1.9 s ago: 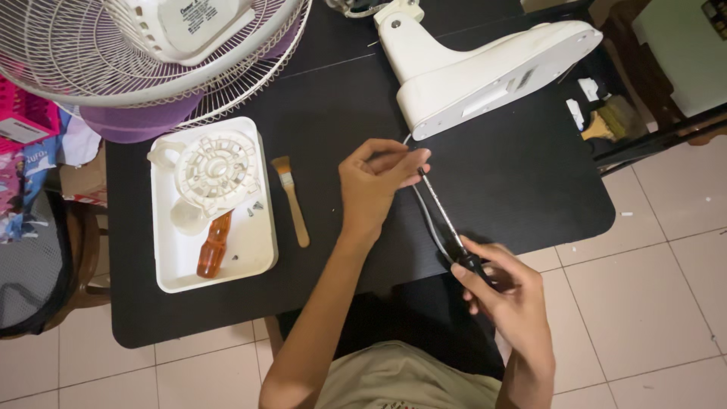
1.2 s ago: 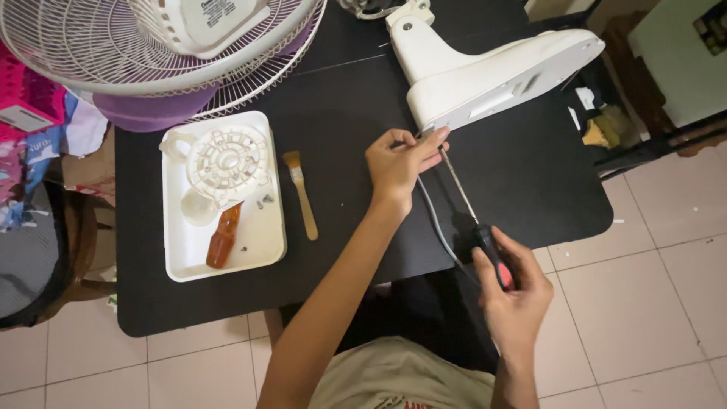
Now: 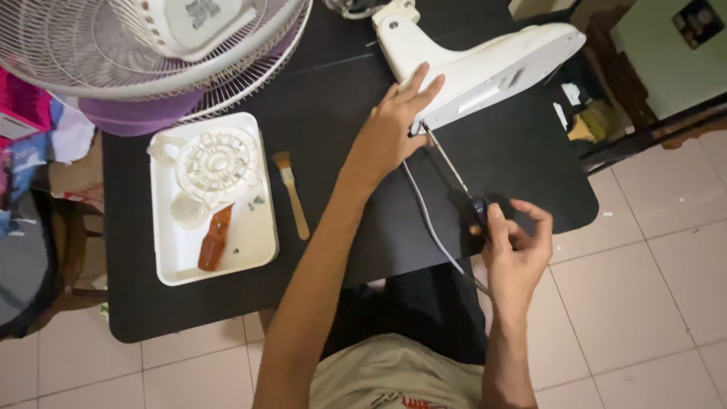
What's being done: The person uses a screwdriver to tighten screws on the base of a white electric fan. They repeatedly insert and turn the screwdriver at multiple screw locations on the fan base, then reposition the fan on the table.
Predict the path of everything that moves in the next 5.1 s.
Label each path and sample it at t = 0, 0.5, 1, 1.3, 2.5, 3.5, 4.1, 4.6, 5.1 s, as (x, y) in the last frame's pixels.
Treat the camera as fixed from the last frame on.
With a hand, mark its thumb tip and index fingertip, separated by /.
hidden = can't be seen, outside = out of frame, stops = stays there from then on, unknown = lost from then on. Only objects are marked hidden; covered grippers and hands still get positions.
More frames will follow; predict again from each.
black and red screwdriver: (469, 195) (476, 197) (477, 191) (478, 193) (473, 189) (473, 193) (478, 190) (482, 189) (485, 179)
left hand: (432, 144)/(442, 75) (431, 135)/(446, 75) (424, 131)/(443, 71) (425, 131)/(445, 72) (429, 130)/(446, 73) stops
right hand: (491, 212)/(510, 206) (505, 228)/(505, 224) (522, 231)/(514, 218) (516, 230)/(526, 219) (488, 237)/(530, 229) (481, 240)/(521, 215) (480, 219)/(496, 204) (486, 219)/(501, 195) (498, 210)/(506, 194)

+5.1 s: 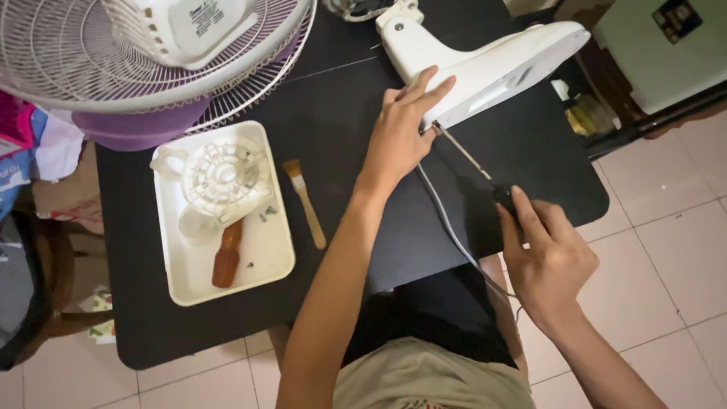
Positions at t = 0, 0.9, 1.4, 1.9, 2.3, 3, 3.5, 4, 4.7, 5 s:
black and red screwdriver: (494, 183) (492, 190) (503, 180) (515, 199) (355, 250) (364, 240) (403, 239) (470, 227) (540, 224) (588, 209)
small metal screw: hidden hidden hidden hidden (236, 225) (235, 217) (288, 196) (365, 172) (479, 145) (564, 122)
left hand: (437, 134)/(455, 76) (431, 137)/(452, 80) (430, 141)/(446, 90) (406, 157)/(418, 123) (202, 250)/(191, 237) (238, 235)/(230, 211) (267, 198)/(275, 181) (351, 163)/(354, 155) (473, 134)/(466, 130) (553, 114)/(531, 124)
right hand: (508, 213)/(517, 198) (494, 204)/(500, 200) (523, 214)/(510, 202) (536, 234)/(543, 210) (381, 274)/(375, 245) (400, 267)/(392, 238) (439, 271)/(435, 238) (508, 259)/(503, 227) (563, 253)/(566, 231) (592, 242)/(609, 223)

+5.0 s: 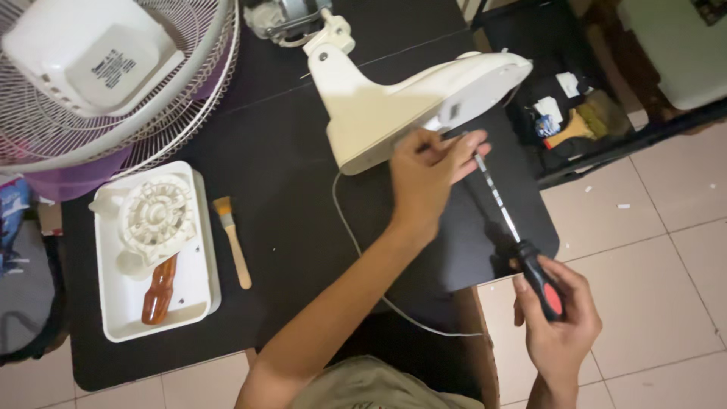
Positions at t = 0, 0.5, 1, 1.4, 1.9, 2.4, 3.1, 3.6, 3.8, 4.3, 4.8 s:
black and red screwdriver: (519, 242) (545, 190) (552, 179) (553, 178) (552, 178) (541, 189) (543, 201) (550, 195) (550, 196) (558, 191) (553, 189)
white fan base with motor: (409, 108) (409, 108) (409, 108) (409, 108) (411, 103) (395, 106) (384, 113) (385, 107) stops
small metal screw: (475, 152) (501, 112) (511, 93) (514, 92) (513, 93) (511, 99) (498, 106) (501, 103) (496, 108) (499, 103) (497, 101)
left hand: (469, 141)/(448, 152) (497, 110)/(474, 129) (524, 144)/(498, 144) (486, 45)/outside (486, 86)/(515, 37) (494, 101)/(497, 46) (487, 109)/(489, 60) (494, 101)/(492, 55) (495, 99)/(495, 55) (497, 96)/(495, 49) (495, 90)/(494, 45)
right hand: (520, 280)/(541, 259) (553, 225)/(569, 205) (557, 213)/(573, 194) (559, 209)/(575, 191) (557, 209)/(572, 191) (544, 229)/(563, 221) (550, 251)/(580, 236) (575, 248)/(587, 232) (591, 241)/(593, 227) (592, 223)/(588, 209) (561, 223)/(592, 202)

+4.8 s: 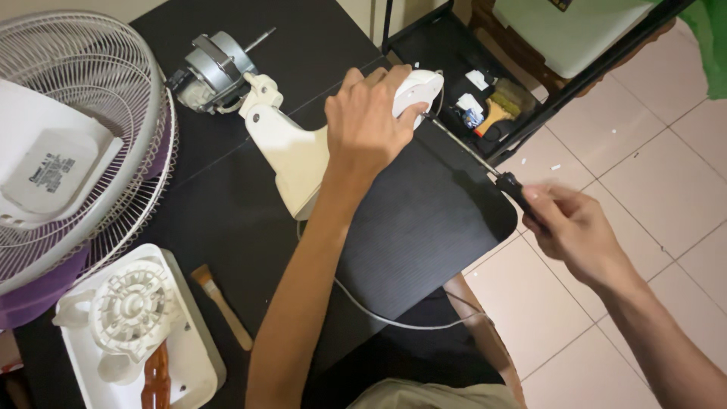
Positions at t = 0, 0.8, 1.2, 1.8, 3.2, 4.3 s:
white fan base with motor: (325, 145) (325, 145) (326, 143) (330, 143) (343, 147) (342, 143)
left hand: (422, 106)/(408, 68) (423, 105)/(409, 67) (422, 107)/(407, 71) (426, 109)/(412, 75) (431, 112)/(414, 90) (430, 108)/(416, 89)
right hand: (516, 204)/(535, 178) (522, 193)/(532, 180) (517, 206)/(528, 187) (519, 203)/(529, 188) (518, 206)/(519, 180) (515, 192)/(522, 178)

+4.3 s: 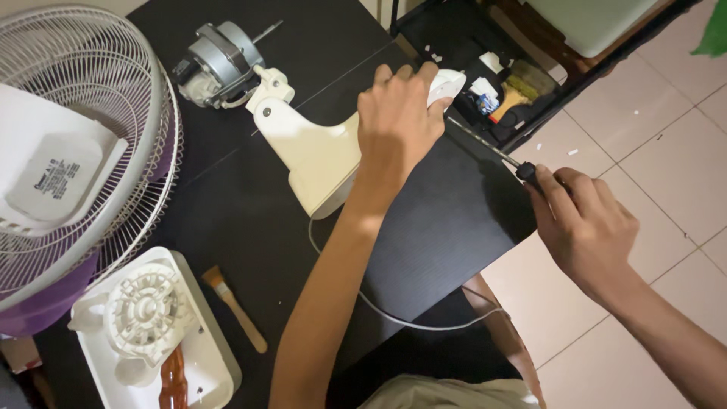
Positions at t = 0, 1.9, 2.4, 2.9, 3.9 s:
black and red screwdriver: (519, 167) (553, 175) (340, 332) (282, 353) (352, 316)
white fan base with motor: (352, 140) (307, 198) stops
left hand: (444, 101)/(429, 81) (416, 85)/(400, 63) outside outside (225, 354)/(208, 343)
right hand: (533, 190)/(542, 175) (538, 205)/(547, 182) (396, 372)/(371, 337) (315, 372)/(300, 350) (391, 332)/(387, 304)

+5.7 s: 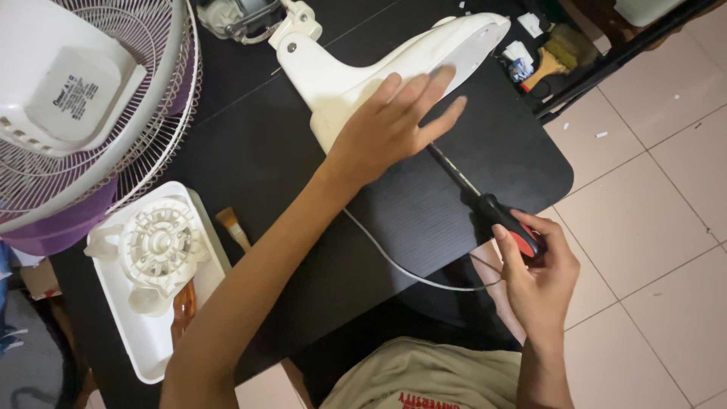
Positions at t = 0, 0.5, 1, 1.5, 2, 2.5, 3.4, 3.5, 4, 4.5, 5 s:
black and red screwdriver: (480, 198) (480, 197) (478, 195) (493, 208) (507, 218) (505, 220) (494, 226) (492, 220) (483, 203) (480, 199) (476, 198)
white fan base with motor: (381, 82) (396, 85) (399, 85) (392, 89) stops
small metal screw: hidden (411, 127) (414, 129) (417, 137) (420, 147) (418, 148) hidden hidden hidden hidden hidden
left hand: (419, 106)/(457, 94) (400, 124)/(407, 36) (398, 120)/(404, 39) (410, 166)/(422, 123) (416, 150)/(422, 140) (414, 150)/(417, 145) (408, 166)/(405, 160) (412, 157)/(406, 153) (408, 98)/(459, 80) (404, 96)/(458, 78) (409, 99)/(462, 61)
right hand: (498, 229)/(515, 216) (497, 229)/(511, 216) (496, 225)/(512, 213) (518, 239)/(528, 225) (535, 250)/(544, 235) (529, 253)/(543, 238) (512, 260)/(530, 248) (509, 254)/(528, 243) (499, 236)/(515, 225) (497, 231)/(512, 220) (491, 230)/(508, 218)

